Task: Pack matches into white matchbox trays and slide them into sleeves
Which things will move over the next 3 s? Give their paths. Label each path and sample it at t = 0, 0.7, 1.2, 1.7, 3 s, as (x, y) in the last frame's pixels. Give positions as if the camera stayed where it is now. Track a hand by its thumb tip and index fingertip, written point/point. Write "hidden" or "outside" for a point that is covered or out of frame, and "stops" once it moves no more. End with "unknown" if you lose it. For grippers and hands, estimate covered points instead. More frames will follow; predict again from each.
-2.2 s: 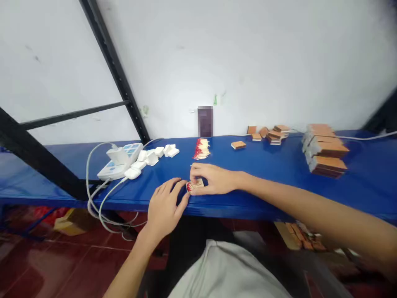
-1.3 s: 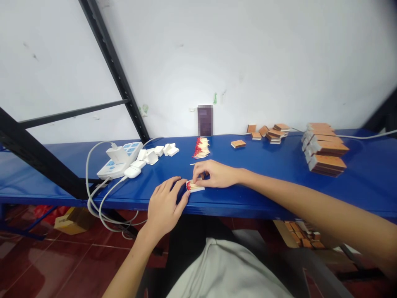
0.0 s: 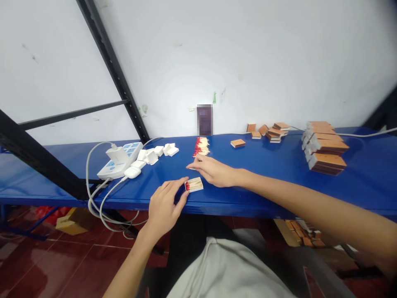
orange matchbox sleeve: (238, 143) (238, 143) (238, 143) hidden (204, 177)
single red-tipped match: (193, 168) (193, 181) hidden hidden hidden
right hand: (197, 169)/(186, 168) (193, 180)/(191, 181) (207, 154)/(208, 157) (226, 151)/(222, 147) (207, 186)/(199, 179)

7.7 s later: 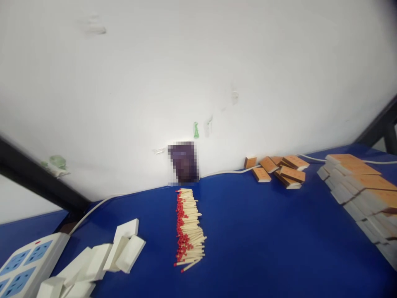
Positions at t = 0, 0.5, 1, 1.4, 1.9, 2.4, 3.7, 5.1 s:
white matchbox tray: (131, 254) (131, 254) (137, 255) outside outside outside outside outside
orange matchbox sleeve: (262, 175) (262, 175) (262, 175) (263, 176) (234, 199) stops

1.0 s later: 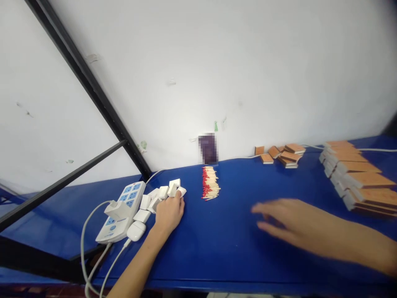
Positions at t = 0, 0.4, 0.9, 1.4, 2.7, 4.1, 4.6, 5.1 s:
white matchbox tray: (181, 192) (203, 217) (207, 222) (206, 221) (213, 218) stops
orange matchbox sleeve: (267, 158) (266, 158) (242, 171) stops
left hand: (182, 197)/(179, 196) (201, 223)/(203, 225) (207, 232)/(210, 219) (202, 232)/(200, 215) (202, 187)/(204, 190) (200, 196)/(201, 199) (202, 196)/(202, 199) (202, 199)/(202, 201)

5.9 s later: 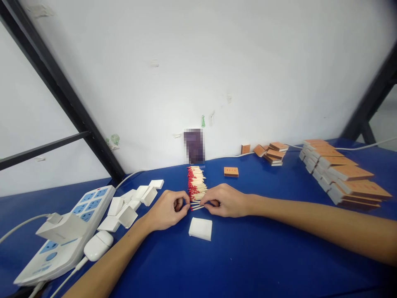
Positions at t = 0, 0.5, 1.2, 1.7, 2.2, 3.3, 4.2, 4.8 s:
left hand: (187, 206)/(188, 209) (188, 206)/(189, 208) (190, 205)/(196, 204) (190, 205)/(195, 205) (193, 207)/(193, 210) stops

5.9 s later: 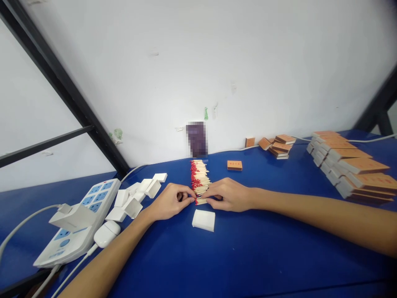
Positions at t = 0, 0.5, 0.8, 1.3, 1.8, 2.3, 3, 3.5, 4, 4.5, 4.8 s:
left hand: (196, 199)/(196, 201) (194, 197)/(197, 197) (193, 198)/(198, 197) (191, 196)/(194, 197) (190, 196)/(191, 197) (193, 195)/(193, 197) (194, 197)/(196, 200) (194, 197)/(197, 199) (194, 198)/(197, 199) (195, 207)/(197, 201) (193, 216)/(200, 196)
right hand: (208, 201)/(202, 203) (210, 196)/(208, 200) (210, 197)/(209, 202) (210, 199)/(211, 204) (210, 197)/(200, 198) (210, 198)/(202, 198) (209, 197)/(210, 203) (216, 195)/(206, 196) (211, 197)/(207, 199) (207, 207)/(206, 201) (207, 206)/(206, 202)

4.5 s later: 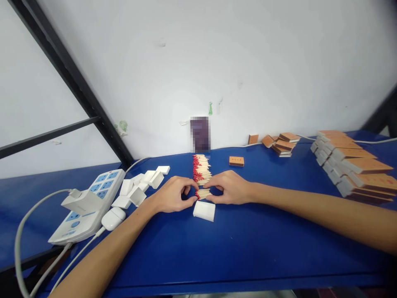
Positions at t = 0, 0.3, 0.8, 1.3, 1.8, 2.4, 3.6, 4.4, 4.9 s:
small bunch of red-tipped matches: (203, 194) (203, 193) (203, 193) (202, 192) (202, 192) (204, 192) (206, 188) (209, 208) (208, 214)
left hand: (196, 198)/(199, 193) (194, 206)/(202, 188) (199, 198)/(200, 189) (202, 194)/(198, 193) (201, 195)/(197, 193) (202, 195)/(200, 191) (203, 192)/(199, 191) (206, 212)/(198, 215) (198, 216)/(205, 219)
right hand: (208, 198)/(207, 193) (208, 197)/(207, 194) (208, 195)/(209, 194) (209, 193)/(208, 196) (208, 194)/(206, 195) (209, 194)/(209, 196) (210, 190)/(210, 186) (214, 211)/(222, 216) (218, 216)/(230, 220)

